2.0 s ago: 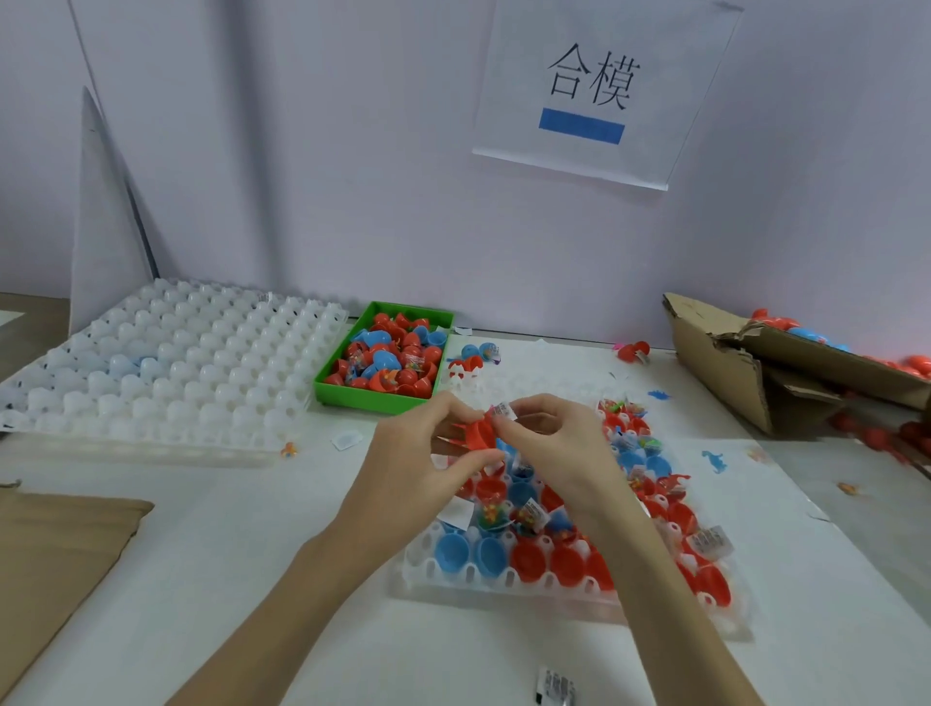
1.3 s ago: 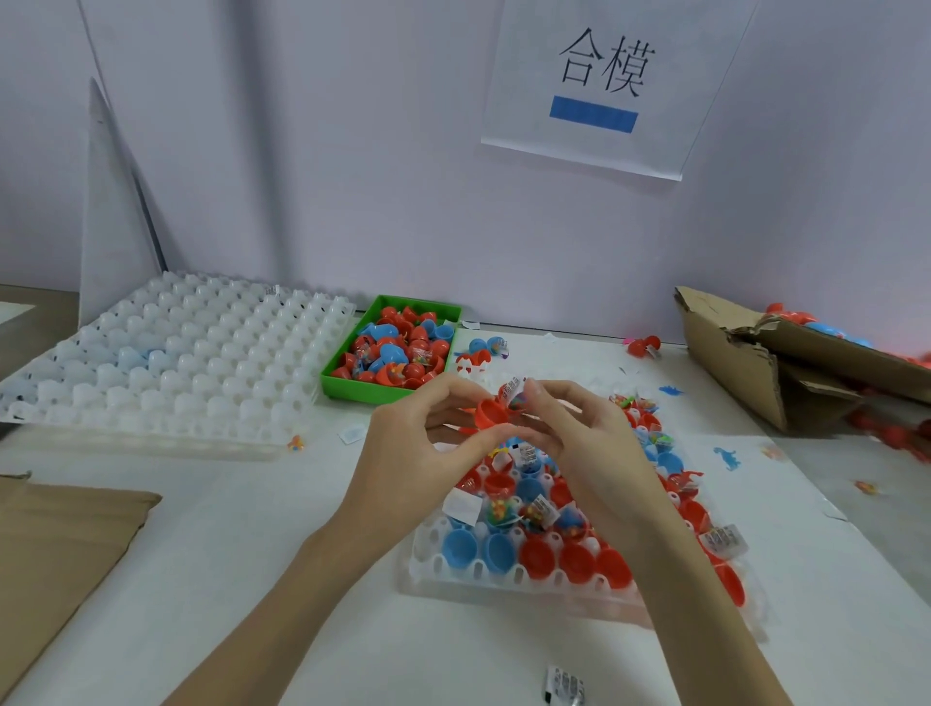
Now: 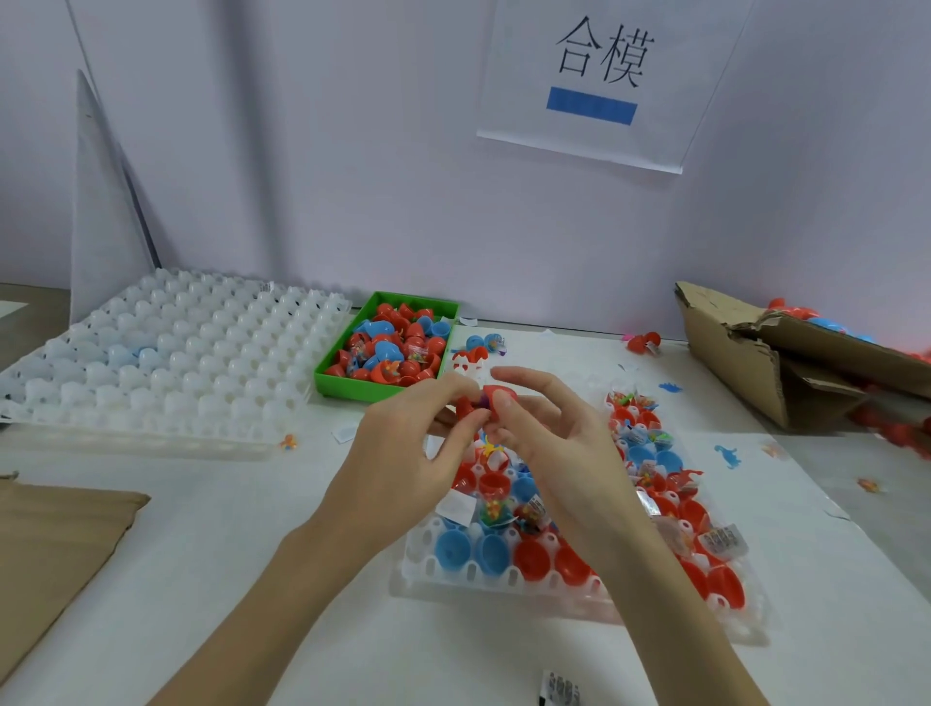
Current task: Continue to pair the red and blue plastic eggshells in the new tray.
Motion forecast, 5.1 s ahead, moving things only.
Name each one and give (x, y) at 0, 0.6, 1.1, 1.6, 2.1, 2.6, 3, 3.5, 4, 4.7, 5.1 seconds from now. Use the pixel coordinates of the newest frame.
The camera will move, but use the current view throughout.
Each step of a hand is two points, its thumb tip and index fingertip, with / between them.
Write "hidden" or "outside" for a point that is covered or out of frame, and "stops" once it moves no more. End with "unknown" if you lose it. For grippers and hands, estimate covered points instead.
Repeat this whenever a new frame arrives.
red plastic egg: (487, 400) (482, 401) (480, 407) (492, 405) (492, 411) (502, 407) (506, 423) (477, 389) (497, 402) (494, 396) (493, 404)
left hand: (482, 414)/(488, 394) (492, 417)/(472, 385) (473, 433)/(469, 396) (472, 433)/(479, 395) (484, 442)/(479, 402) (485, 431)/(491, 381) (486, 444)/(499, 405) (466, 391)/(464, 379) (486, 395)/(510, 403) (480, 387)/(508, 394) (486, 396)/(502, 397)
right hand: (496, 388)/(491, 370) (487, 396)/(485, 378) (453, 427)/(464, 404) (466, 415)/(467, 401) (469, 419)/(464, 415) (479, 407)/(481, 393) (487, 419)/(483, 419) (493, 407)/(485, 357) (472, 415)/(487, 373) (467, 412)/(503, 342) (471, 419)/(478, 372)

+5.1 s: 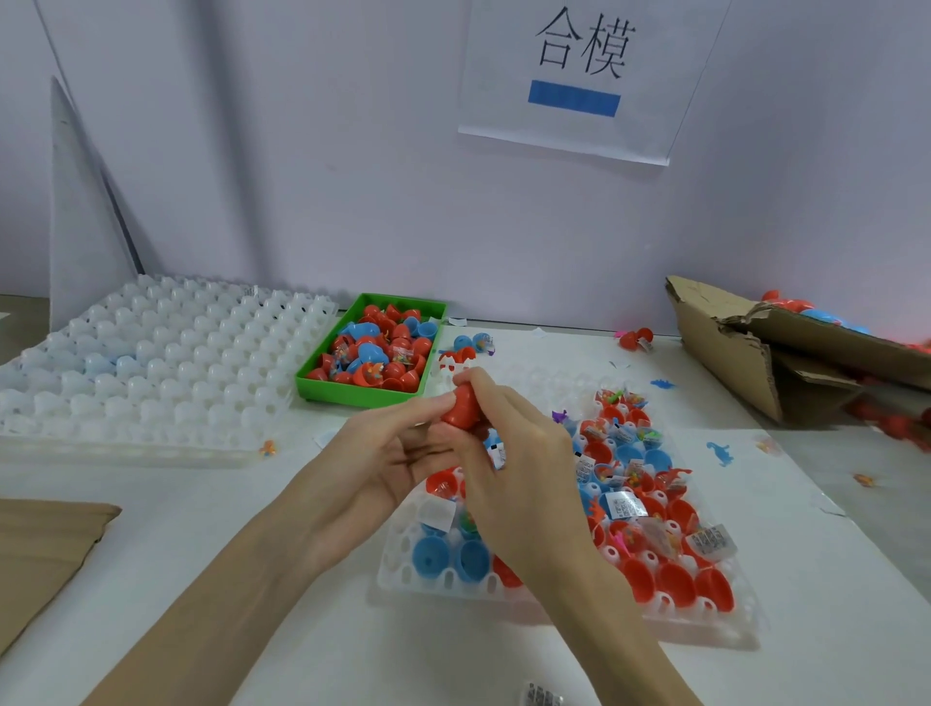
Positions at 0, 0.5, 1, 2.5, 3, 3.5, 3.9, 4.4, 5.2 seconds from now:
red plastic egg: (464, 406) (556, 299) (760, 293) stops
red plastic egg: (608, 403) (609, 403) (610, 404) (459, 410) (468, 412) (458, 411) (456, 404) (459, 404) (455, 397)
left hand: (458, 398)/(478, 399) (381, 349)/(420, 383) (350, 341)/(403, 388) (463, 435)/(444, 385) (448, 418)/(462, 391) (463, 428)/(458, 368) (444, 413)/(454, 393) (437, 404)/(441, 390) (441, 392)/(453, 379)
right hand: (446, 421)/(453, 373) (558, 299)/(551, 288) (615, 375)/(602, 374) (502, 379)/(488, 392) (486, 402)/(478, 389) (475, 411)/(470, 385) (469, 410)/(469, 380) (461, 413)/(460, 382) (467, 393)/(460, 371)

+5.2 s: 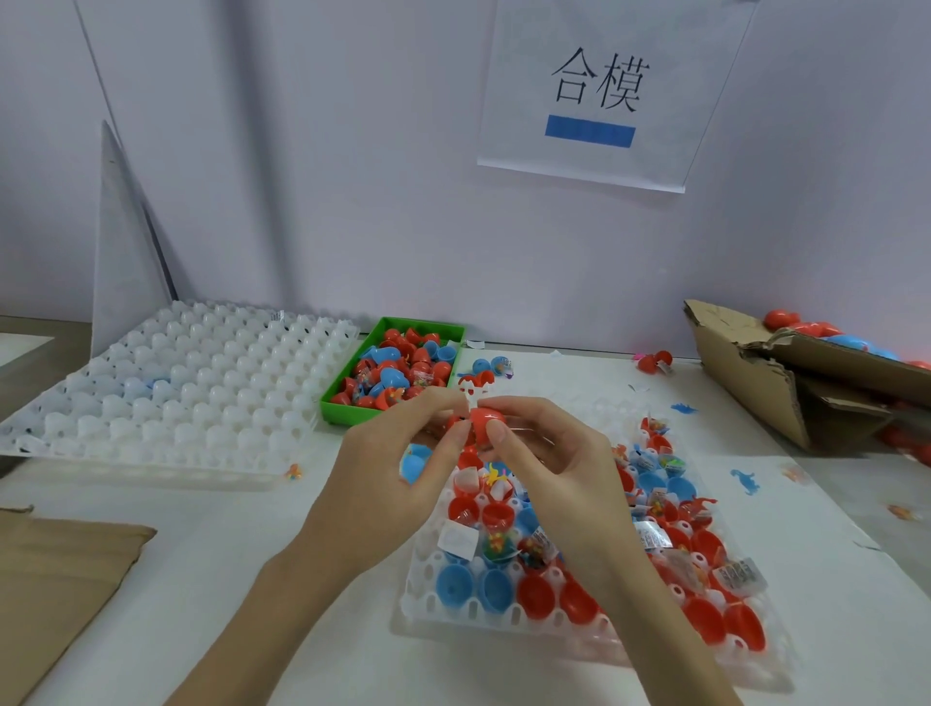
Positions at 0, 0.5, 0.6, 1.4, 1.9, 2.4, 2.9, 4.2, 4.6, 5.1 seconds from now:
red plastic egg: (479, 425) (476, 420) (476, 420) (476, 415) (489, 429) (481, 424) (651, 296) hidden hidden hidden
red plastic egg: (656, 434) (656, 434) (656, 434) (656, 434) (656, 434) (656, 434) (656, 434) (661, 429) (550, 429) (502, 457)
left hand: (466, 421)/(477, 409) (472, 435)/(462, 391) (472, 436)/(467, 399) (477, 427)/(468, 398) (491, 434)/(483, 413) (453, 397)/(480, 432) (382, 379)/(427, 425) (395, 386)/(435, 439) (501, 464)/(485, 416) (509, 486)/(501, 431)
right hand: (492, 423)/(484, 400) (487, 426)/(483, 395) (488, 424)/(484, 391) (488, 434)/(477, 383) (482, 447)/(490, 393) (460, 436)/(481, 388) (662, 304)/(620, 303) (655, 420)/(665, 407) (557, 415)/(569, 409) (522, 438)/(527, 432)

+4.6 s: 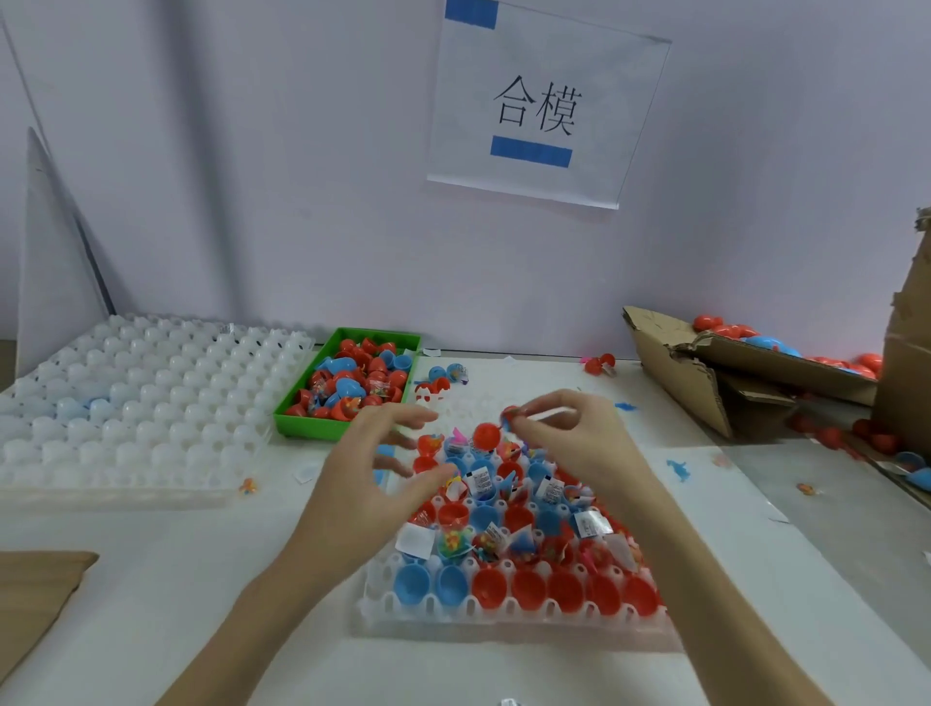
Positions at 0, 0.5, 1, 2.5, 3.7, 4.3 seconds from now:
red plastic egg: (498, 429) (452, 457) (459, 446) (447, 436) (446, 439) (437, 429)
left hand: (454, 465)/(438, 420) (462, 485)/(453, 434) (462, 474)/(448, 420) (444, 447)/(440, 418) (448, 452)/(440, 423) (439, 437)/(434, 413)
right hand: (507, 417)/(518, 411) (474, 440)/(479, 434) (469, 434)/(488, 425) (456, 438)/(455, 418) (461, 444)/(448, 417) (443, 462)/(435, 395)

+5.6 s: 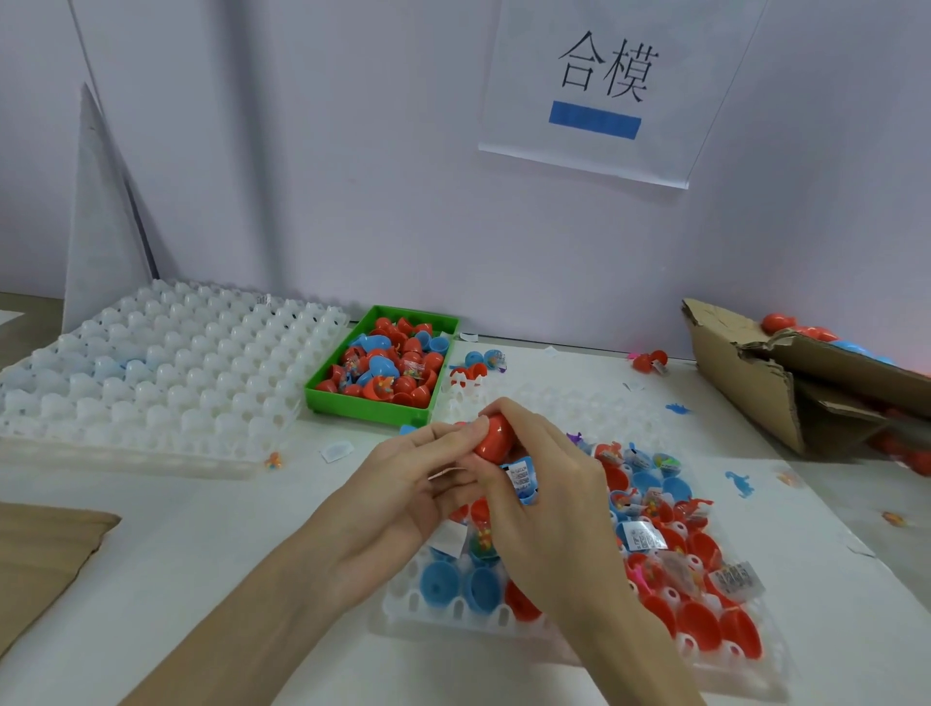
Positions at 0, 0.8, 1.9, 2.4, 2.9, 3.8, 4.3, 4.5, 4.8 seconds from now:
red plastic egg: (493, 438) (747, 232) hidden hidden hidden hidden hidden hidden hidden
blue plastic egg: hidden (495, 439) (485, 436) (499, 405) (474, 424) (479, 424) (479, 431) (474, 441) (479, 427)
left hand: (486, 424)/(496, 439) (347, 356)/(394, 396) (336, 377)/(363, 402) (425, 390)/(422, 400) (490, 448)/(470, 402) (493, 447)/(479, 402) (496, 454)/(471, 422) (499, 465)/(468, 405) (490, 445)/(474, 407)
right hand: (468, 452)/(478, 407) (750, 230)/(713, 242) (483, 423)/(490, 422) (510, 380)/(516, 386) (496, 410)/(505, 410) (496, 413)/(504, 393) (491, 438)/(490, 401) (477, 456)/(476, 417) (493, 431)/(481, 396)

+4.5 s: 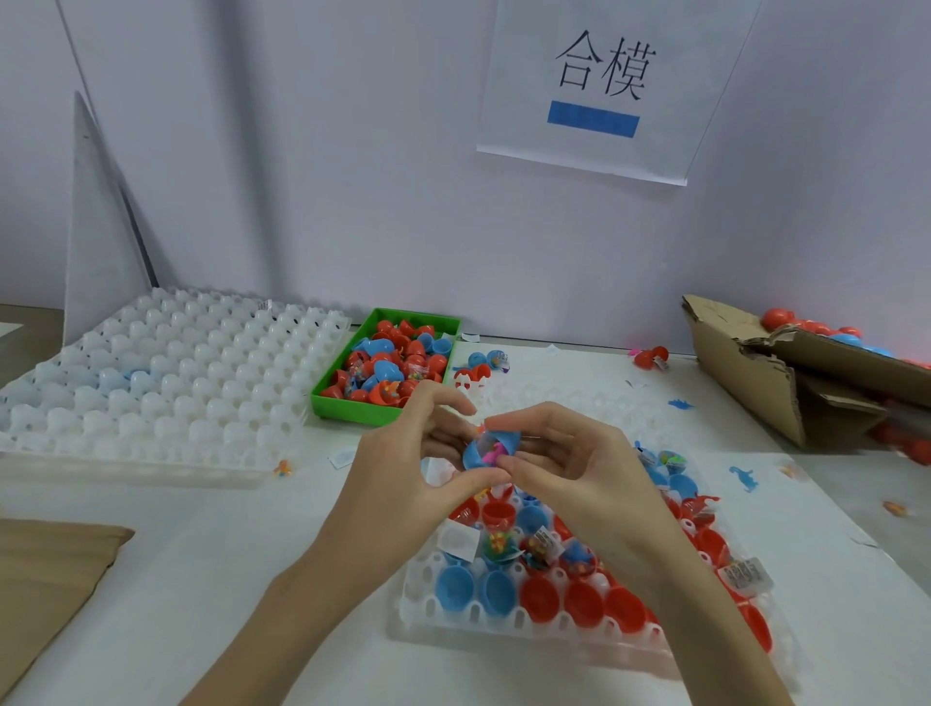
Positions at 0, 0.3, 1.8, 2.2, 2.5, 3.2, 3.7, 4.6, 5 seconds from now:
blue plastic egg: (490, 450) (495, 436) (496, 422) (488, 422) (497, 414) (495, 437) (493, 441) (507, 421) (495, 426)
left hand: (513, 471)/(479, 411) (503, 451)/(485, 412) (487, 438)/(485, 396) (475, 436)/(477, 394) (484, 435)/(477, 386) (479, 456)/(483, 413) (479, 473)/(479, 429) (471, 428)/(481, 405) (476, 418)/(504, 420)
right hand: (490, 462)/(487, 423) (505, 436)/(492, 402) (495, 426)/(500, 396) (487, 432)/(488, 395) (509, 425)/(501, 386) (468, 448)/(480, 404) (467, 454)/(464, 427) (483, 434)/(485, 377) (484, 435)/(477, 391)

